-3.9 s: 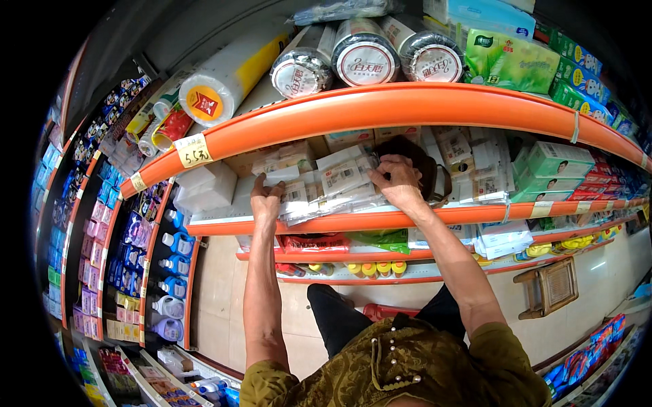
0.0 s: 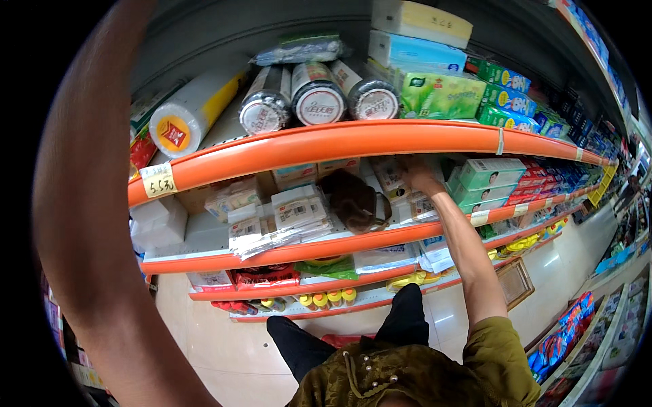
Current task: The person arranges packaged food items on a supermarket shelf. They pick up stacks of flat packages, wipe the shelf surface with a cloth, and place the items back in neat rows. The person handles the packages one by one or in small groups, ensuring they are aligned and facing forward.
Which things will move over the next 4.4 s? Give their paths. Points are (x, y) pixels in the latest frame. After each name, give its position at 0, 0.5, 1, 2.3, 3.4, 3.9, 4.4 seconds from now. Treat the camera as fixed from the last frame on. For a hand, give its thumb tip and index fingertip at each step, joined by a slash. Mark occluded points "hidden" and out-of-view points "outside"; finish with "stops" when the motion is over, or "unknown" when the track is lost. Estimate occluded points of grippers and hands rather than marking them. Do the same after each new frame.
brown cloth: (354, 200) (354, 200) hidden (352, 201) (384, 201) (385, 252) (389, 244)
flat toothpick multipack with barcodes: (395, 181) (391, 180) (435, 191) (301, 268) (344, 231) (326, 215) (326, 210)
right hand: (401, 172)/(404, 154) (387, 166)/(392, 143) (433, 165)/(435, 149) (363, 195)/(367, 191) (390, 183)/(372, 182) (372, 237)/(360, 219) (381, 210)/(379, 202)

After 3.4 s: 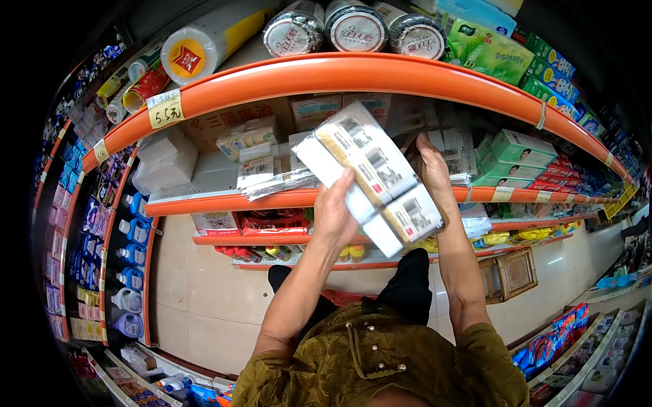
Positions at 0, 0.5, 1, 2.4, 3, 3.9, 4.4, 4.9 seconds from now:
brown cloth: (413, 155) (409, 209) (413, 201) (387, 181) (394, 179) (394, 179) (394, 179) (414, 164)
flat toothpick multipack with barcodes: (369, 178) (349, 158) (350, 153) (296, 147) stops
yellow-labelled toothpick multipack: hidden hidden hidden (421, 138) (421, 141) (427, 160) (360, 153) (343, 176)
left hand: (349, 172)/(358, 156) (327, 137)/(330, 129) (339, 153)/(341, 143) (269, 171)/(281, 174) (345, 197)/(356, 191) (369, 163)/(411, 169) (337, 150)/(350, 137) (325, 176)/(327, 157)
right hand: (420, 137)/(400, 133) (395, 191)/(384, 170) (408, 164)/(405, 156) (400, 153)/(405, 149) (416, 152)/(427, 136) (452, 153)/(450, 131) (431, 159)/(431, 141) (446, 138)/(433, 138)

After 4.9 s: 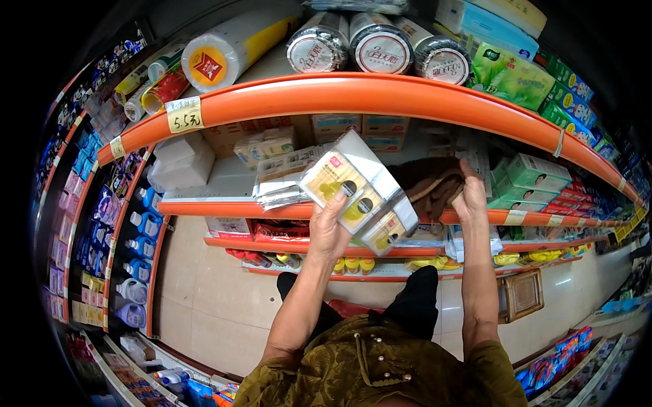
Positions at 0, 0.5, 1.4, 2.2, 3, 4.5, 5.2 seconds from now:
brown cloth: (430, 185) (417, 181) (425, 230) (416, 188) (418, 194) (418, 194) (426, 189)
yellow-labelled toothpick multipack: (359, 193) (377, 215) (372, 170) (324, 157) (313, 163) stops
yellow-labelled toothpick multipack: hidden (447, 161) (447, 161) (447, 161) (447, 161) (454, 161) (431, 203)
left hand: (341, 193)/(344, 173) (379, 207)/(378, 188) (332, 143)/(333, 133) (287, 156)/(290, 148) (268, 168)/(269, 167) (284, 190)/(272, 171) (373, 198)/(407, 192)
right hand: (462, 160)/(450, 159) (378, 189)/(387, 169) (414, 203)/(409, 185) (427, 158)/(431, 151) (377, 178)/(377, 162) (469, 158)/(471, 154) (476, 221)/(474, 213)

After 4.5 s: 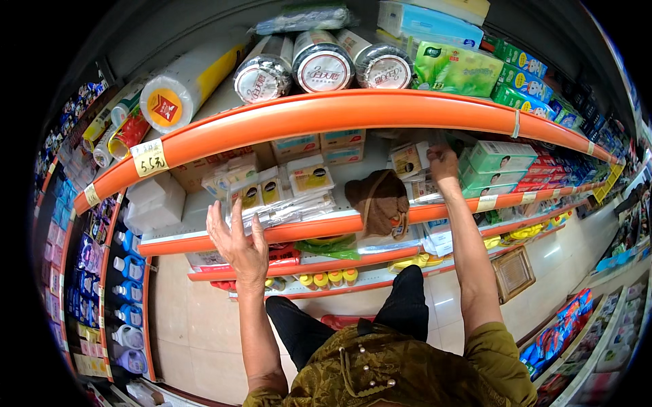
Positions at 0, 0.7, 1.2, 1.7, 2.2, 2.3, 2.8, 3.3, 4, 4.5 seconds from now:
brown cloth: (379, 201) (389, 193) (396, 188) (394, 185) (356, 191) (366, 190) (418, 237) (378, 256) (406, 195) (368, 218)
yellow-labelled toothpick multipack: (416, 160) (394, 206) (352, 205) (325, 214) (340, 216) (341, 218) (359, 193) (341, 184) (303, 194) (293, 202)
left hand: (254, 217)/(239, 201) (338, 212)/(372, 200) (343, 225)/(349, 208) (330, 229)/(327, 213) (351, 228)/(349, 208) (349, 229)/(348, 208) (325, 177)/(334, 175) (302, 169)/(308, 160) (293, 206)/(308, 180) (287, 216)/(311, 188)
right hand: (431, 154)/(432, 150) (444, 215)/(440, 208) (394, 188)/(401, 175) (420, 161)/(415, 159) (360, 206)/(366, 188) (373, 191)/(377, 180) (414, 193)/(385, 173) (391, 213)/(383, 197) (426, 182)/(428, 169) (374, 211)/(364, 196)

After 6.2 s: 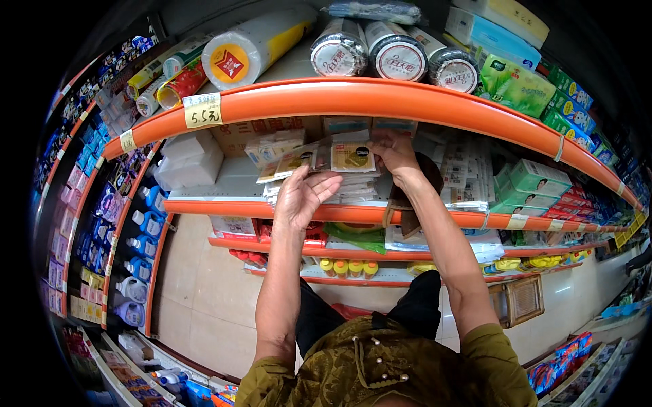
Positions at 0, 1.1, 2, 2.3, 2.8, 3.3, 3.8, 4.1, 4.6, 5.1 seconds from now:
brown cloth: (418, 191) (418, 191) (418, 191) (415, 190) (412, 192) (390, 193) (394, 189) (371, 225) (427, 229) (409, 236)
flat toothpick multipack with barcodes: (456, 168) (455, 167) (378, 215) (351, 222) (373, 231) (396, 248) (374, 214) (362, 194) (373, 202) (371, 192)
left hand: (303, 164)/(320, 164) (362, 239)/(369, 244) (358, 217)/(372, 204) (343, 233)/(352, 216) (379, 243)/(383, 224) (390, 260)/(405, 232) (358, 203)/(380, 195) (327, 192)/(361, 182) (325, 188)/(358, 176) (345, 176)/(366, 187)
right hand: (367, 144)/(370, 134) (450, 163)/(459, 151) (424, 229)/(415, 208) (427, 187)/(438, 181) (416, 230)/(430, 224) (409, 179)/(405, 180) (403, 192)/(413, 177) (369, 249)/(370, 236) (448, 202)/(439, 197) (391, 257)/(384, 206)

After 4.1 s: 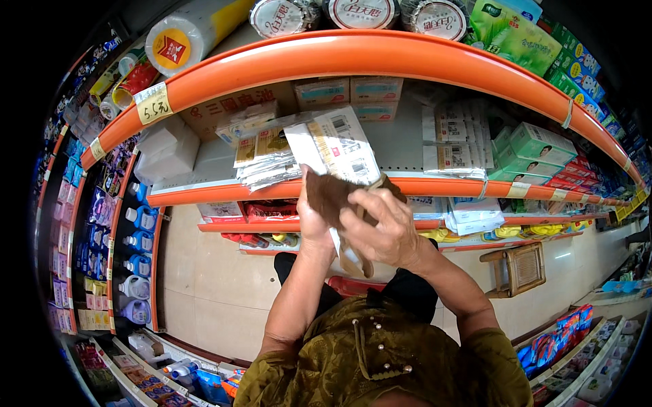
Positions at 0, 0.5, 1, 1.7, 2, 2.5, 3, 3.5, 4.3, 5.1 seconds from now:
brown cloth: (348, 203) (417, 202) (393, 219) (362, 262) (373, 222) (377, 183) (382, 183) (396, 216) (419, 261) (467, 181)
flat toothpick multipack with barcodes: (336, 168) (347, 177) (343, 167) (345, 156) (315, 131) (292, 130) (293, 133) stops
yellow-labelled toothpick multipack: (453, 158) (453, 158) (453, 158) (453, 158) (453, 158) (453, 158) (453, 158) (453, 158) (458, 157) (408, 177)
left hand: (299, 169)/(337, 154) (294, 165)/(332, 147) (315, 150)/(343, 159) (304, 156)/(327, 144) (290, 134)/(311, 140) (273, 138)/(284, 145) (285, 151)/(308, 164) (351, 159)/(363, 163) (450, 167)/(454, 146) (379, 203)/(385, 195)
right hand: (351, 229)/(350, 215) (440, 170)/(430, 165) (370, 242)/(363, 180) (370, 235)/(370, 210) (382, 156)/(378, 149) (348, 128)/(360, 128) (347, 142)/(364, 138) (386, 199)/(380, 200) (404, 244)/(395, 243) (405, 201)/(411, 173)

